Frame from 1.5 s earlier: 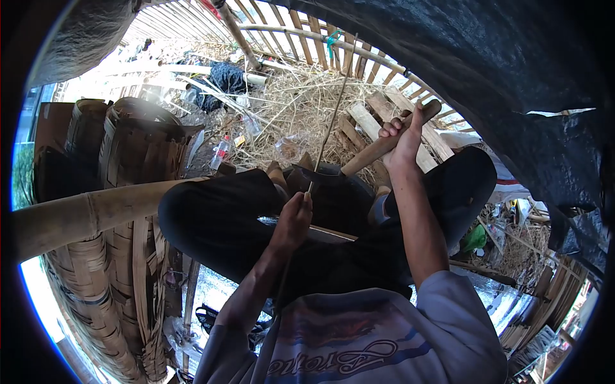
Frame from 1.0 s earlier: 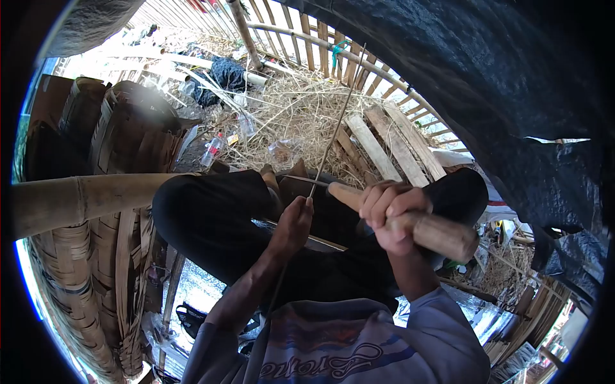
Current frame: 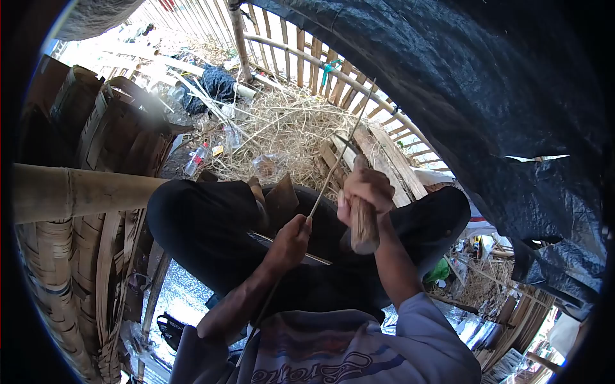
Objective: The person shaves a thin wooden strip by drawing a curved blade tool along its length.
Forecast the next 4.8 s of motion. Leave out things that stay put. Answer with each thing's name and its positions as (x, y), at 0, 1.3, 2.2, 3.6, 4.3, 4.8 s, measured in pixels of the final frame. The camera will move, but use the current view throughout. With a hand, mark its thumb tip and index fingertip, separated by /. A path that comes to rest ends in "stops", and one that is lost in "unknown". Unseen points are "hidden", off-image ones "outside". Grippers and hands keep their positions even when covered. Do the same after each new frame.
thin bamboo strip: (322, 189) (303, 182) (308, 182) (308, 180) (304, 181) (327, 197)
curved knife with long wooden handle: (362, 187) (399, 188) (359, 254) (361, 261) (341, 262) (338, 217)
left hand: (309, 220)/(306, 230) (297, 213)/(299, 218) (300, 208)/(306, 218) (300, 207)/(304, 220) (297, 207)/(300, 219) (310, 216)/(313, 226)
right hand: (340, 193)/(351, 191) (404, 165)/(415, 168) (355, 295)/(361, 276) (340, 288)/(348, 278) (324, 293)/(333, 285) (318, 242)/(324, 235)

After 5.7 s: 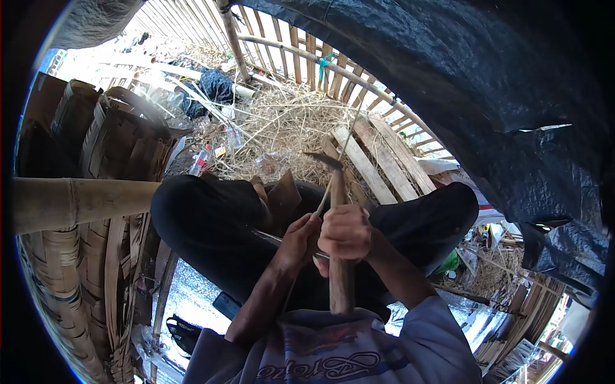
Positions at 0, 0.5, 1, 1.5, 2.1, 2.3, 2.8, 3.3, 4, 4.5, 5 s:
thin bamboo strip: (326, 192) (329, 192) (329, 219) (319, 237) (330, 210) (324, 189) (311, 188) (303, 192) (310, 188) (310, 188) (317, 186)
curved knife with long wooden handle: (340, 223) (353, 229) (383, 175) (393, 149) (377, 158) (384, 167) (401, 241) (327, 253) (345, 228) (366, 160) (349, 172)
left hand: (312, 211)/(317, 222) (315, 220)/(318, 231) (317, 245)/(316, 258) (301, 280)/(303, 285) (320, 243)/(323, 252) (314, 220)/(315, 231) (306, 210)/(308, 221) (298, 210)/(301, 220) (302, 213)/(304, 224) (303, 217)/(304, 228) (309, 212)/(315, 226)
right hand: (321, 252)/(328, 245) (335, 255)/(344, 247) (360, 187)/(370, 179) (371, 144)/(381, 140) (352, 157)/(360, 153) (359, 164)/(367, 162) (389, 254)/(406, 242) (304, 279)/(315, 276) (327, 252)/(337, 250) (346, 167)/(355, 165) (326, 167)/(333, 164)

